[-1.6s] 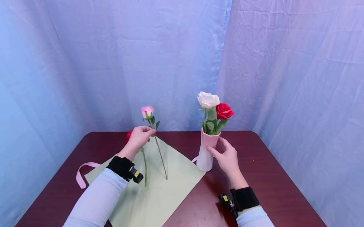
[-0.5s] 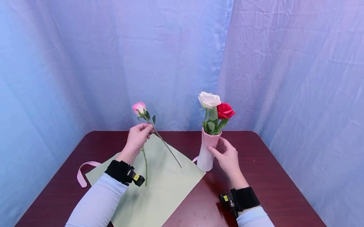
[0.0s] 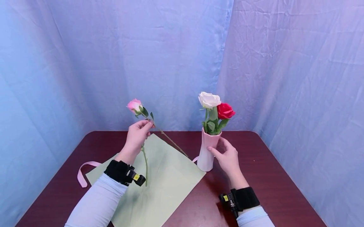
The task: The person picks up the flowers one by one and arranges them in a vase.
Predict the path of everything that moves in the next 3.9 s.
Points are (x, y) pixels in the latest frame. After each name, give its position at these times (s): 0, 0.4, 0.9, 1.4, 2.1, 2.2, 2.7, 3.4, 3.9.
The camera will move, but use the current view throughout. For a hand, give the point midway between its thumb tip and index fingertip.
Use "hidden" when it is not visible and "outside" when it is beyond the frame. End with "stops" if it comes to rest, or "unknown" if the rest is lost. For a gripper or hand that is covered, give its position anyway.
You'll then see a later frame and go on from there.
pink rose: (152, 123) (151, 120) (150, 115) (149, 111) (148, 108) (149, 107) (151, 105) (157, 98) (161, 98)
left hand: (154, 123) (154, 120) (153, 115) (151, 111) (150, 107) (150, 106) (152, 104) (160, 99) (164, 97)

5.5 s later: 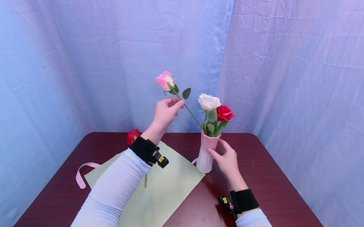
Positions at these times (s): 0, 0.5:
pink rose: (183, 102) (190, 106)
left hand: (184, 102) (192, 106)

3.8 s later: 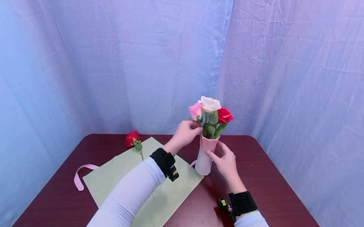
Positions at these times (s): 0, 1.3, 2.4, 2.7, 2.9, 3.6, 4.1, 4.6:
left hand: (202, 129) (188, 129) (157, 133) (154, 137) (152, 139) (145, 146) (141, 147) (140, 147)

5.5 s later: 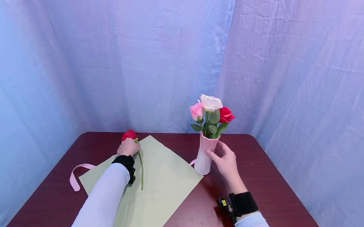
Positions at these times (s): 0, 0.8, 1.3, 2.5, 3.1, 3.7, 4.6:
red rose: (139, 153) (141, 148) (140, 143) (145, 136) (147, 134) (150, 127) (151, 120)
left hand: (137, 146) (140, 143) (139, 139) (145, 131) (146, 129) (149, 125) (148, 118)

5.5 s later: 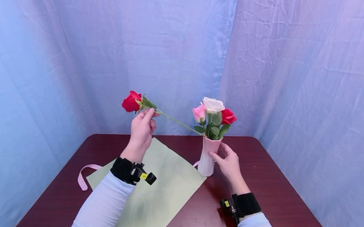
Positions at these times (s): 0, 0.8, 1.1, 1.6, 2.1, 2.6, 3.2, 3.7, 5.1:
red rose: (158, 112) (164, 110) (167, 110) (172, 112) (171, 110) (173, 110) (175, 111) (184, 116) (198, 122)
left hand: (156, 110) (162, 109) (167, 110) (172, 110) (172, 109) (173, 109) (174, 110) (183, 115) (199, 122)

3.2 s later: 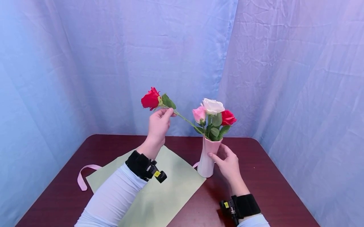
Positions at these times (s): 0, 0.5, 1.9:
red rose: (175, 112) (184, 117) (198, 123)
left hand: (174, 111) (183, 116) (199, 123)

